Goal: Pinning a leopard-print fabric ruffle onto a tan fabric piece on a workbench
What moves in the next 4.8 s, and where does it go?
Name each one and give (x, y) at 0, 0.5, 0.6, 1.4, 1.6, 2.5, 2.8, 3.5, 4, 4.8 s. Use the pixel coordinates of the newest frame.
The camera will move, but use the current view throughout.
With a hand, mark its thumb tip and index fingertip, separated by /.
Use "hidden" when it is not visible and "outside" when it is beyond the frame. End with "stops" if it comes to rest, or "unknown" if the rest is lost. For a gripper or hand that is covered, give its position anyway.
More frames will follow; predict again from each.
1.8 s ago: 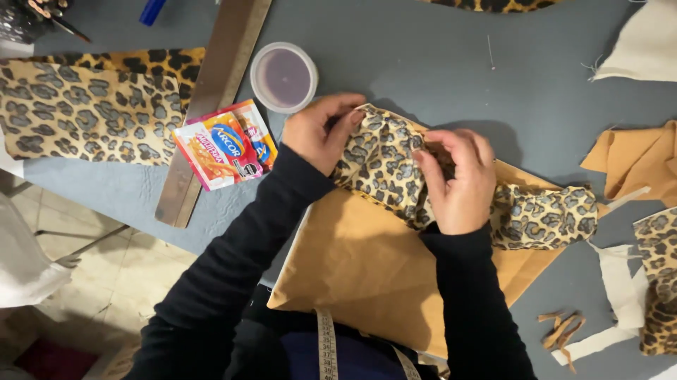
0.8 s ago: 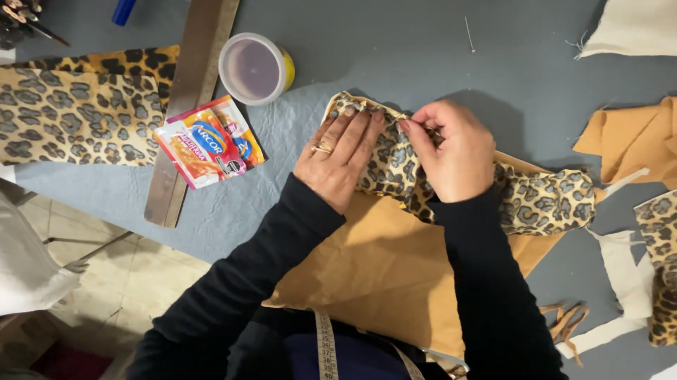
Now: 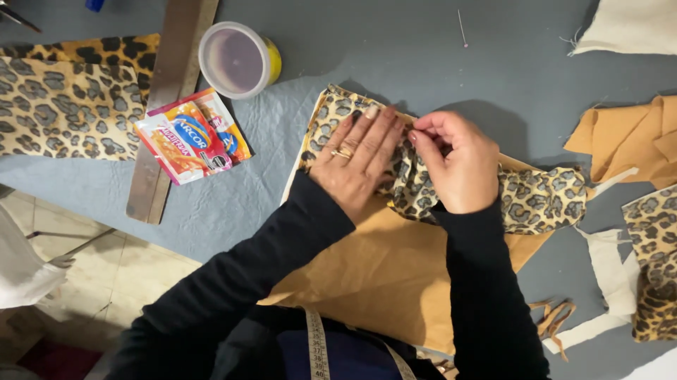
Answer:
leopard-print fabric ruffle: (425, 179) (429, 173) (430, 173) (445, 176) (447, 176) (443, 172) stops
left hand: (402, 179)/(401, 125) (397, 174)/(394, 118) (393, 172)/(392, 117) (429, 195)/(420, 127) (429, 197)/(422, 128) (440, 208)/(424, 131) (441, 206)/(424, 129) (442, 206)/(423, 129) (445, 203)/(430, 129) (429, 181)/(431, 128)
right hand: (413, 130)/(419, 124) (421, 121)/(426, 120) (424, 122)/(426, 120) (437, 139)/(450, 125) (441, 141)/(451, 137) (460, 57)/(478, 50) (473, 65)/(479, 74) (471, 97)/(472, 101) (455, 145)/(447, 142) (448, 140)/(451, 139)

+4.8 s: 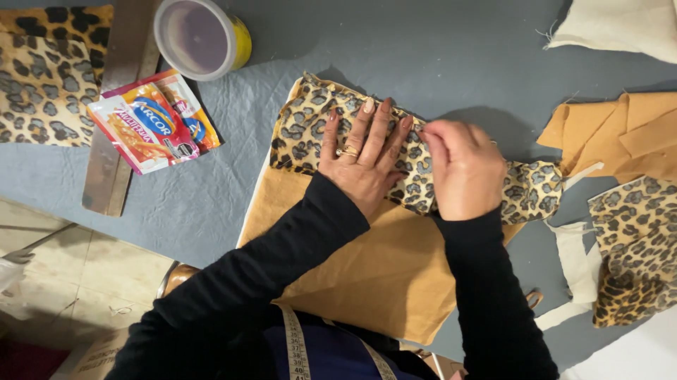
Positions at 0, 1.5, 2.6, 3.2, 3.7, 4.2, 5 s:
leopard-print fabric ruffle: (417, 164) (415, 160) (425, 163) (427, 161) (415, 151) (408, 152) (404, 149)
left hand: (407, 173)/(410, 118) (411, 174)/(404, 118) (449, 189)/(455, 147) (450, 193)/(453, 150) (480, 212)/(490, 157) (465, 211)/(476, 154) (470, 211)/(480, 160)
right hand: (426, 131)/(429, 129) (421, 124)/(424, 126) (474, 158)/(487, 157) (473, 155)/(487, 155) (474, 161)/(486, 149) (511, 176)/(518, 181) (491, 166)/(504, 170)

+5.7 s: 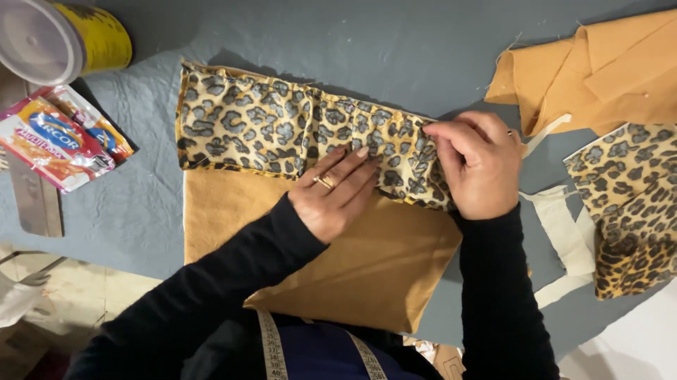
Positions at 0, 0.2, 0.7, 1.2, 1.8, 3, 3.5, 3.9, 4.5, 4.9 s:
leopard-print fabric ruffle: (338, 131) (337, 127) (338, 133) (337, 133) (341, 138) (348, 141) stops
left hand: (379, 186)/(381, 180) (372, 179)/(369, 174) (429, 176)/(427, 139) (433, 178)/(436, 136) (433, 169)/(446, 136) (471, 174)/(488, 143) (467, 185)/(487, 145) (469, 180)/(488, 143) (462, 175)/(489, 145) (458, 173)/(486, 143)
right hand: (442, 131)/(430, 129) (442, 131)/(430, 130) (438, 128)/(435, 122) (452, 157)/(474, 137) (479, 144)/(491, 144) (498, 151)/(532, 151) (503, 144)/(530, 137) (517, 142)/(535, 151) (507, 146)/(516, 147) (517, 145)/(520, 148)

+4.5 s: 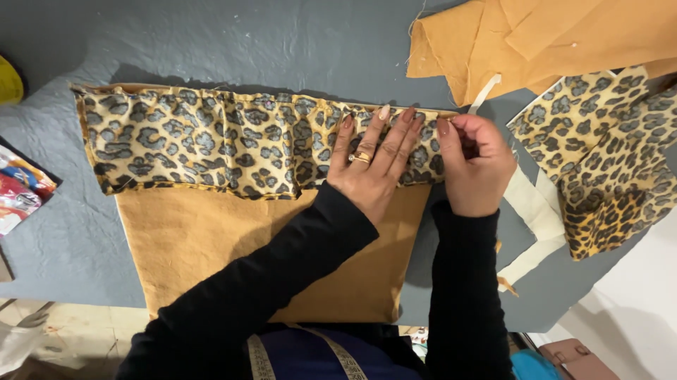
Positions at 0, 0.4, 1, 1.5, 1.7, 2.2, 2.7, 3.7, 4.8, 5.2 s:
left hand: (401, 159)/(420, 125) (397, 158)/(418, 122) (400, 158)/(419, 123) (401, 155)/(421, 122) (407, 155)/(422, 120) (411, 160)/(422, 125) (439, 131)/(442, 127) (435, 131)/(440, 131) (431, 138)/(438, 134) (431, 136)/(436, 135)
right hand: (440, 123)/(449, 121) (447, 120)/(452, 122) (444, 125)/(456, 118) (466, 119)/(473, 119) (470, 121)/(472, 120) (440, 134)/(453, 130) (452, 146)/(463, 128) (452, 147)/(454, 146) (445, 139)/(449, 133) (455, 133)/(456, 132)

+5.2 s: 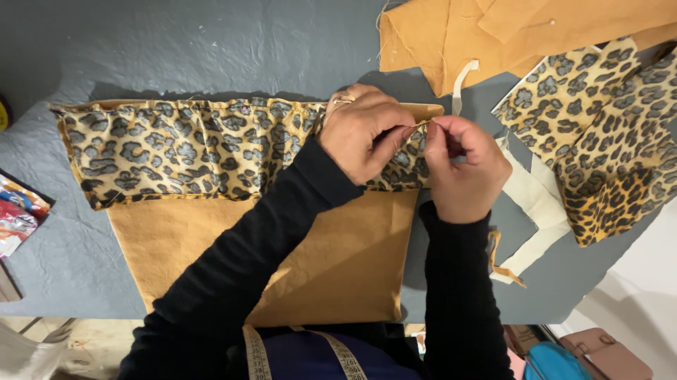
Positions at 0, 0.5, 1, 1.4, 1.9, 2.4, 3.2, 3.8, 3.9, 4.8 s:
leopard-print fabric ruffle: (254, 148) (253, 149) (253, 149) (258, 148) (253, 148) (253, 145) (221, 155) (241, 144) (228, 148) (254, 148)
left hand: (410, 130)/(415, 128) (406, 128)/(407, 130) (411, 123)/(415, 113) (367, 158)/(377, 136) (359, 175)/(365, 134) (277, 193)/(258, 152) (213, 211)/(225, 201) (227, 233)/(242, 200) (260, 199)/(249, 142) (299, 184)/(261, 112)
right hand: (434, 125)/(434, 123) (431, 123)/(429, 119) (431, 122)/(433, 119) (431, 120)/(435, 116) (434, 110)/(436, 110) (434, 110)/(436, 104) (258, 152)/(241, 126) (276, 143)/(255, 122) (269, 153)/(264, 123) (311, 166)/(365, 106)

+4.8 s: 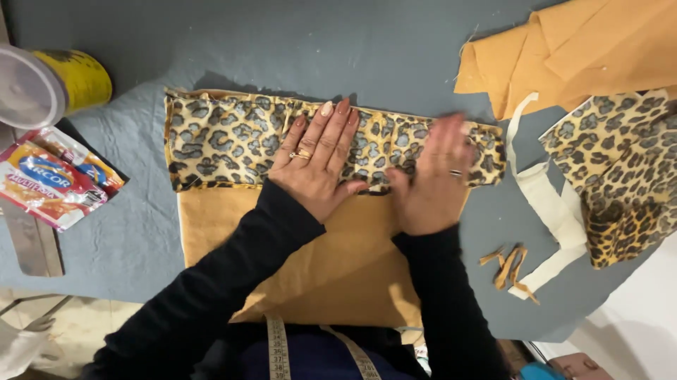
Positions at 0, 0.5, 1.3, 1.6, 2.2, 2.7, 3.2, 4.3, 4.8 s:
leopard-print fabric ruffle: (334, 146) (331, 148) (336, 150) (335, 152) (336, 148) (334, 149) (333, 150) (349, 154) (334, 153)
tan fabric panel: (319, 214) (319, 214) (319, 214) (319, 214) (319, 214) (319, 214) (319, 214) (330, 236) (318, 224)
left hand: (376, 183)/(357, 114) (464, 165)/(476, 145) (483, 139)/(492, 128) (473, 171)/(482, 136) (473, 156)/(490, 138) (461, 174)/(495, 127) (455, 175)/(489, 127) (178, 130)/(199, 89) (183, 98)/(183, 98)
right hand: (382, 168)/(438, 119) (461, 157)/(485, 129) (473, 179)/(461, 179) (471, 180)/(468, 171) (491, 138)/(490, 141) (489, 142)/(493, 141) (497, 131)/(496, 134) (490, 129)/(500, 126) (494, 134)/(494, 135)

